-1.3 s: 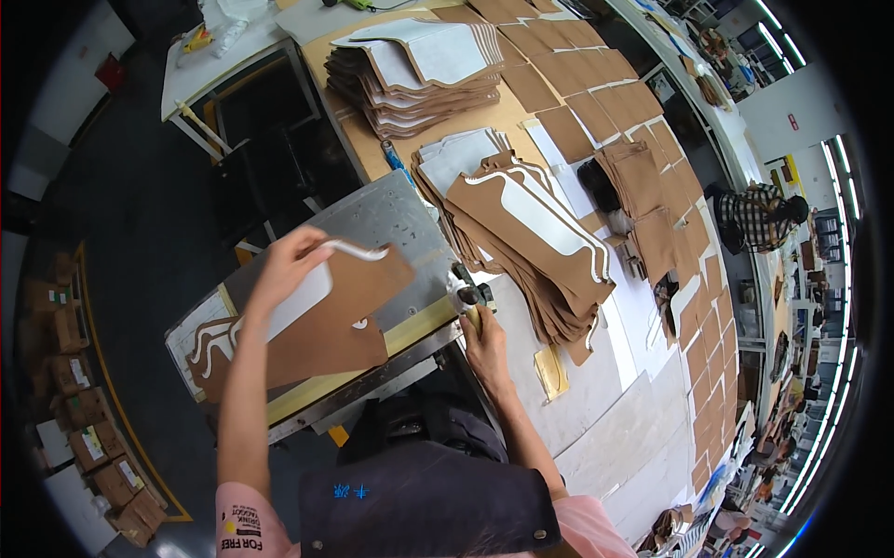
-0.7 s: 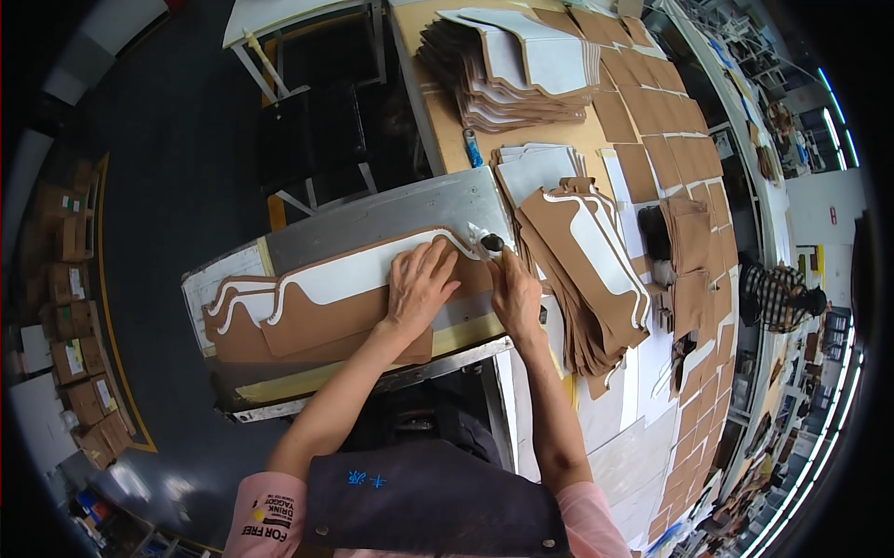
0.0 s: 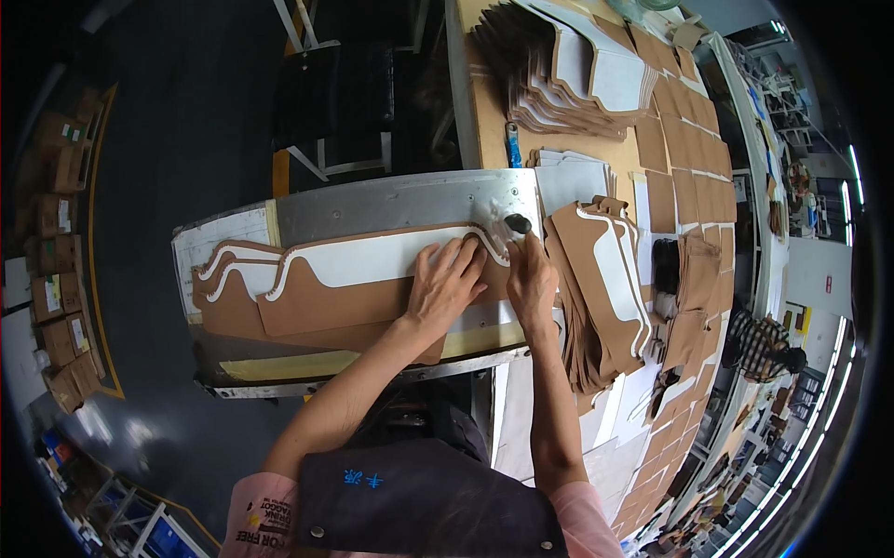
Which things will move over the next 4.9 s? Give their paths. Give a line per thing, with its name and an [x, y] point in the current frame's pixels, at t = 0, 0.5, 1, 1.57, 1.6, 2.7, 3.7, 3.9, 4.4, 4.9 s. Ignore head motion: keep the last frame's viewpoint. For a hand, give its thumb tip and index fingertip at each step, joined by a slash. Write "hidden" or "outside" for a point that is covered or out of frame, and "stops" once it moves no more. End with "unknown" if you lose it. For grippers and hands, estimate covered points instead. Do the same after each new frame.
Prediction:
brown leather panel with white backing: [381, 280] [378, 283] [375, 282] [379, 286] [381, 286] [469, 276] [449, 274] [448, 275] [445, 274] [432, 276]
small hammer with white-wrapped head: [518, 227] [509, 219] [490, 213] [494, 235] [499, 238] [579, 242] [557, 214] [530, 226] [540, 228] [411, 222]
left hand: [478, 288]/[481, 253] [479, 288]/[482, 253] [481, 287]/[481, 253] [469, 280]/[474, 253] [464, 274]/[467, 244] [406, 287]/[405, 262] [392, 287]/[382, 253] [392, 287]/[383, 253] [394, 288]/[385, 253] [401, 294]/[387, 262]
right hand: [508, 251]/[515, 237] [499, 244]/[508, 231] [490, 247]/[496, 217] [495, 263]/[507, 236] [500, 266]/[511, 244] [573, 260]/[578, 256] [540, 235]/[548, 236] [530, 241]/[537, 241] [541, 246]/[546, 234] [412, 241]/[427, 243]

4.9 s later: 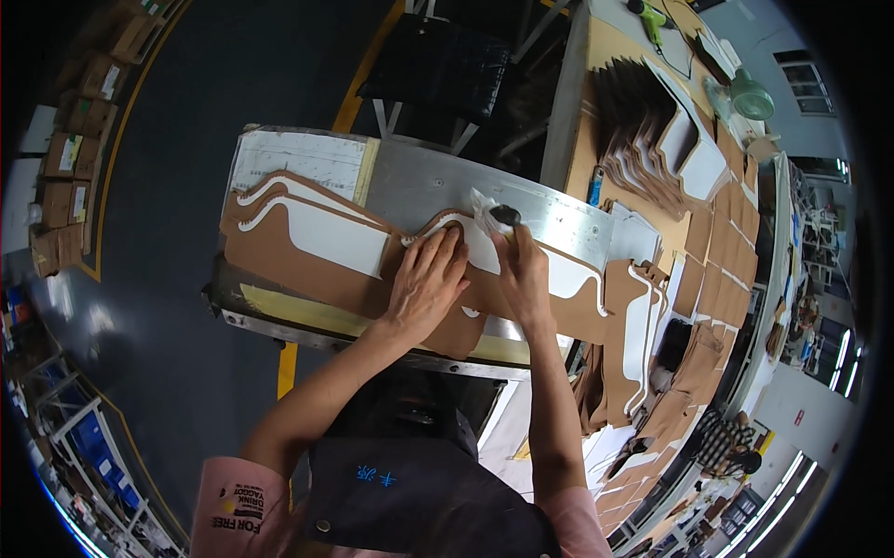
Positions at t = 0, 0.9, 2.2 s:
small hammer with white-wrapped head: [504, 219] [467, 210] [605, 271]
right hand: [499, 237]/[510, 244] [470, 226]/[481, 226] [599, 288]/[608, 280]

